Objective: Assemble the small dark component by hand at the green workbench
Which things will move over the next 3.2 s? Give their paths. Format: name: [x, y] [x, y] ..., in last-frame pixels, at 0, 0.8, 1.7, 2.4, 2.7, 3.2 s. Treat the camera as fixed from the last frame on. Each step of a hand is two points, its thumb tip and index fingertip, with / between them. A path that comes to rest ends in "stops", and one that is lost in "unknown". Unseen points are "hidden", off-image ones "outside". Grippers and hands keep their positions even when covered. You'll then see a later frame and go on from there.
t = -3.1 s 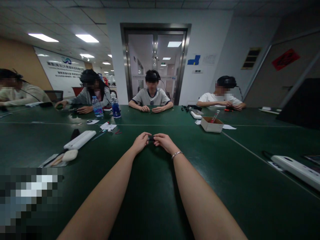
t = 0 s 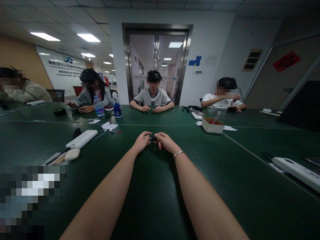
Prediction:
right hand: [155, 137]/[155, 136] [154, 139]/[156, 134] [155, 139]/[156, 134] [155, 141]/[155, 135] [155, 141]/[155, 137] [150, 145]/[151, 141]

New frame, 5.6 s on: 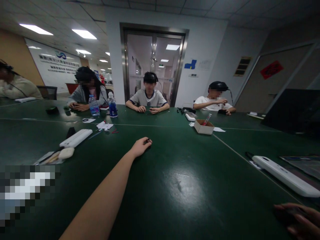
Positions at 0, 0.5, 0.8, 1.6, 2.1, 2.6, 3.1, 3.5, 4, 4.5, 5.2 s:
left hand: [151, 143]/[152, 143] [151, 144]/[151, 142] [151, 143]/[149, 140] [146, 133]/[144, 134] [148, 136]/[147, 135] [149, 135]/[147, 136] [147, 134]/[146, 137] [145, 133]/[145, 136] [146, 133]/[145, 139] [144, 131]/[144, 140] [144, 131]/[143, 140]

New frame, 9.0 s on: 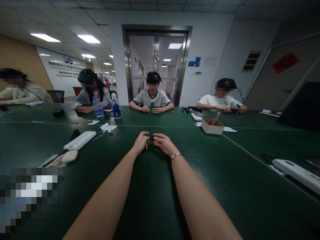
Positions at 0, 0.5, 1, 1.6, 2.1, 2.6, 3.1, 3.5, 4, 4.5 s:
right hand: [153, 138]/[154, 135] [153, 138]/[154, 135] [153, 138]/[154, 135] [153, 138]/[154, 135] [153, 138]/[154, 135] [153, 138]/[154, 135] [153, 138]/[154, 135] [153, 138]/[154, 135] [153, 138]/[154, 135] [146, 147]/[149, 144]

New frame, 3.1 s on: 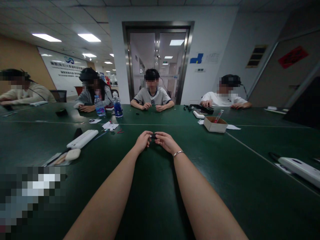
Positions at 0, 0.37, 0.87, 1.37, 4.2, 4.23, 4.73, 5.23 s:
right hand: [155, 136]/[156, 133] [155, 136]/[156, 133] [155, 136]/[156, 133] [149, 145]/[151, 142] [152, 141]/[153, 139] [152, 141]/[153, 139] [152, 142]/[153, 139] [152, 140]/[152, 138]

